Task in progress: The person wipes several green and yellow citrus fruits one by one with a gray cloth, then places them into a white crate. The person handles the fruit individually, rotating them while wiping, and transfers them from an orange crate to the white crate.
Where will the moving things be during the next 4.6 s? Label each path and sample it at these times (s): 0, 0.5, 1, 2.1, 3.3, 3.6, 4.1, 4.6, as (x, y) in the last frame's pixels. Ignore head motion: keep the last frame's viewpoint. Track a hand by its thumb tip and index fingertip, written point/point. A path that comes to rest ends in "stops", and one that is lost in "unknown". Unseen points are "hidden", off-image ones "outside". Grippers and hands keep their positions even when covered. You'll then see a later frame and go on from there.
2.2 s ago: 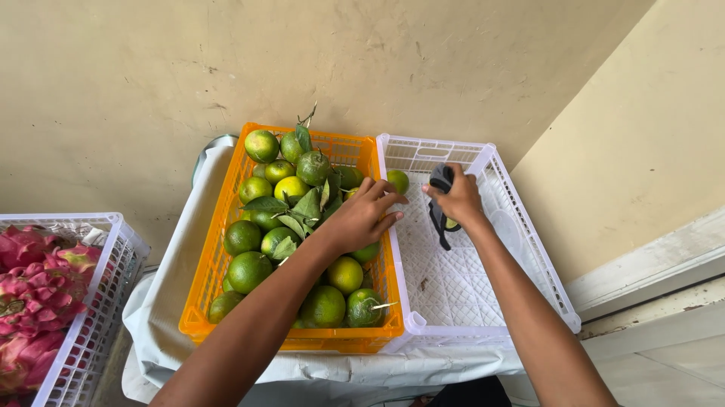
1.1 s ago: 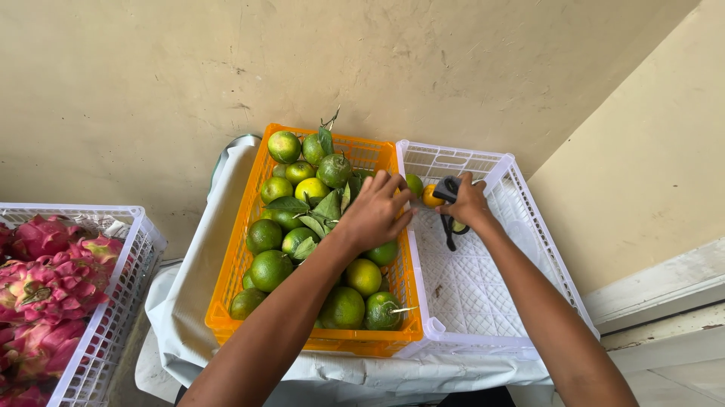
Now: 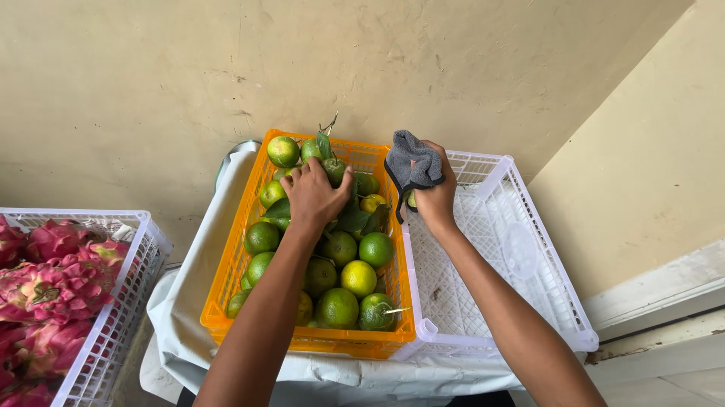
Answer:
gray cloth: (412, 165) (403, 173) (407, 169) (376, 182) (395, 179) (388, 178) (375, 187) (399, 177)
green citrus with pale patch: (283, 151) (289, 145) (293, 131) (356, 176) (379, 199) (369, 179) (357, 188) (353, 167)
left hand: (352, 173)/(321, 168) (292, 174)/(299, 143) (313, 124)/(280, 121) (354, 175)/(355, 159) (391, 213)/(379, 188) (383, 186)/(364, 167) (372, 202)/(352, 169) (344, 158)/(340, 150)
right hand: (417, 157)/(416, 145) (400, 173)/(404, 151) (404, 166)/(410, 144) (373, 197)/(379, 155) (378, 183)/(376, 200) (381, 192)/(376, 201) (372, 199)/(369, 164) (422, 165)/(409, 172)

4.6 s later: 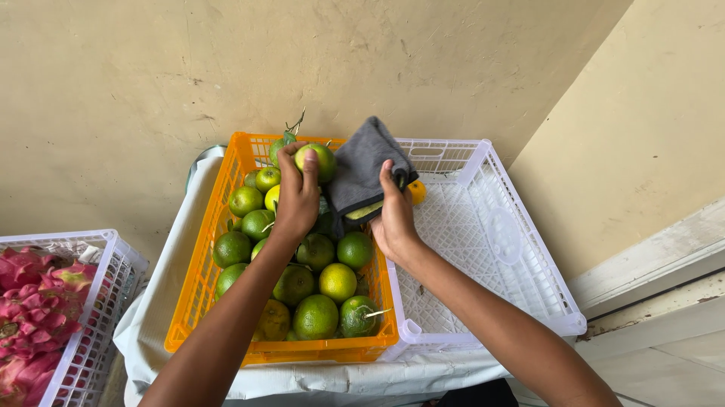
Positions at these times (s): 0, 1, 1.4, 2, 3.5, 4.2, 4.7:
gray cloth: (366, 170) (340, 192) (382, 156) (346, 190) (339, 167) (352, 174) (344, 170)
green citrus with pale patch: (316, 163) (315, 192) (315, 177) (325, 189) (327, 174) (335, 178) (317, 171)
left hand: (306, 154)/(303, 146) (290, 157)/(316, 165) (287, 150)/(318, 157) (302, 157)/(323, 168) (318, 144)/(321, 150) (353, 195)/(326, 163) (303, 137)/(327, 150)
right hand: (387, 155)/(378, 163) (347, 198)/(344, 187) (382, 151)/(402, 160) (348, 179)/(341, 165) (352, 170)/(344, 148) (358, 167)/(350, 141) (338, 196)/(351, 147)

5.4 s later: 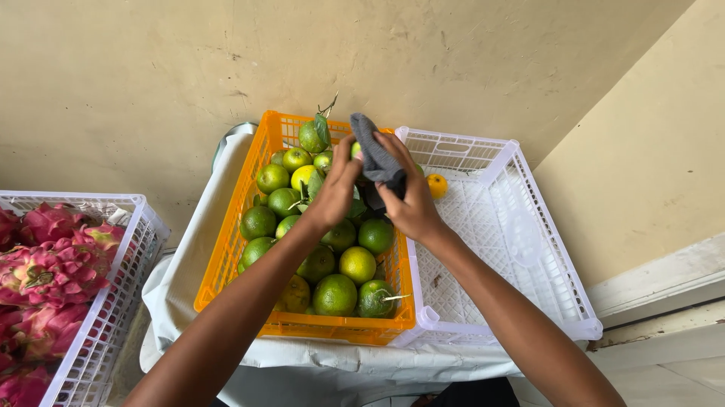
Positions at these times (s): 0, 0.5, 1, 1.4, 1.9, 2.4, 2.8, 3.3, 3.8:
gray cloth: (376, 156) (354, 161) (373, 149) (379, 152) (385, 169) (393, 182) (397, 179) (398, 184) (374, 150)
green citrus with pale patch: (359, 151) (361, 144) (363, 136) (365, 130) (362, 133) (385, 159) (388, 157) (385, 176) hidden
left hand: (362, 153)/(363, 131) (347, 146)/(366, 148) (355, 138)/(378, 153) (352, 143)/(355, 141) (373, 150)/(347, 132) (377, 163)/(361, 144) (376, 158)/(383, 136) (378, 195)/(392, 160) (341, 138)/(346, 140)
right hand: (383, 181)/(377, 131) (380, 199)/(338, 167) (380, 179)/(368, 132) (375, 189)/(380, 135) (392, 187)/(394, 161) (402, 181)/(392, 162) (398, 182)/(402, 157) (405, 188)/(390, 140) (391, 191)/(361, 144)

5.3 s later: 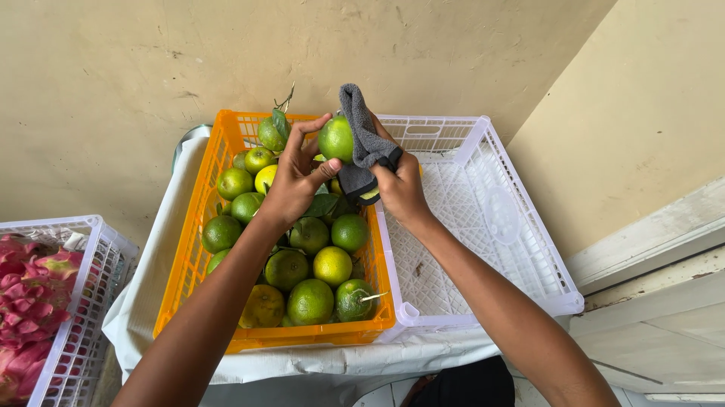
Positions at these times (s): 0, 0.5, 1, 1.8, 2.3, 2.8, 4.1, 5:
gray cloth: (365, 145) (359, 141) (358, 157) (349, 164) (366, 184) (370, 160) (370, 170) (389, 169)
green citrus with pale patch: (336, 139) (337, 141) (331, 134) (325, 146) (347, 160) (329, 134) (346, 158) (340, 155)
left hand: (345, 160)/(331, 118) (347, 163)/(330, 107) (339, 156)/(327, 108) (321, 146)/(318, 122) (341, 174)/(343, 126) (311, 154)/(316, 109) (338, 165)/(341, 128) (350, 184)/(334, 138)
right hand: (365, 157)/(353, 123) (369, 163)/(365, 112) (359, 168)/(354, 154) (363, 174)/(347, 126) (375, 185)/(367, 169) (394, 164)/(379, 158) (373, 174)/(364, 160) (402, 161)/(391, 154)

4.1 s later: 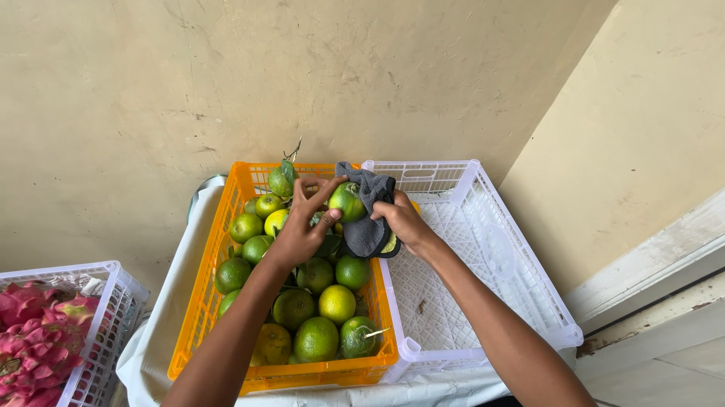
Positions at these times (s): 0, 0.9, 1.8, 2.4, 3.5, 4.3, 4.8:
gray cloth: (369, 211) (387, 210) (508, 188) (502, 190) (500, 190) (495, 192) (489, 192)
green citrus with pale patch: (347, 201) (340, 199) (412, 205) (436, 206) stops
left hand: (340, 208)/(342, 176) (351, 225)/(335, 184) (437, 237)/(448, 215) (429, 218)/(435, 198) (427, 211)/(430, 188) (326, 195)/(323, 182) (252, 227)/(255, 215)
right hand: (373, 216)/(364, 202) (399, 203)/(388, 197) (512, 182)/(527, 181) (509, 187)/(517, 184) (508, 189)/(518, 183) (509, 190)/(516, 181) (506, 189)/(506, 185)

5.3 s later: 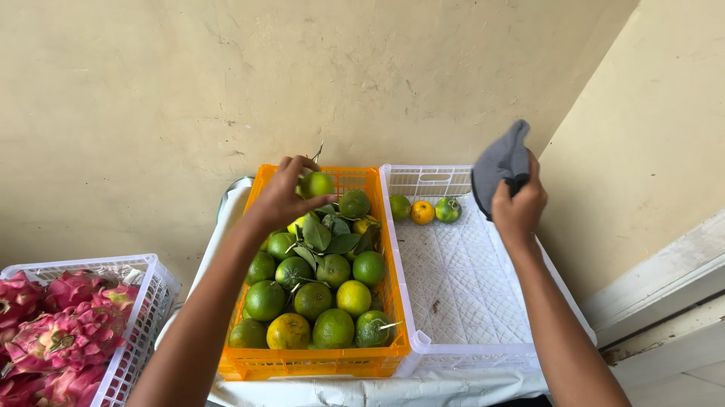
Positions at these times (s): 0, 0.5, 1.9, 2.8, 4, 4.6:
gray cloth: (501, 170) (355, 202) (383, 201) (394, 220) (382, 199) (375, 190)
yellow-green citrus: (317, 185) hidden (366, 196) (385, 212) (367, 203) hidden
left hand: (336, 203)/(316, 173) (350, 196)/(359, 184) (359, 197)/(364, 177) (386, 224)/(388, 189) (371, 207)/(371, 193) (366, 201)/(369, 186)
right hand: (509, 183)/(525, 148) (387, 232)/(342, 197) (395, 212)/(383, 172) (401, 223)/(395, 222) (403, 221)/(379, 181) (396, 218)/(369, 193)

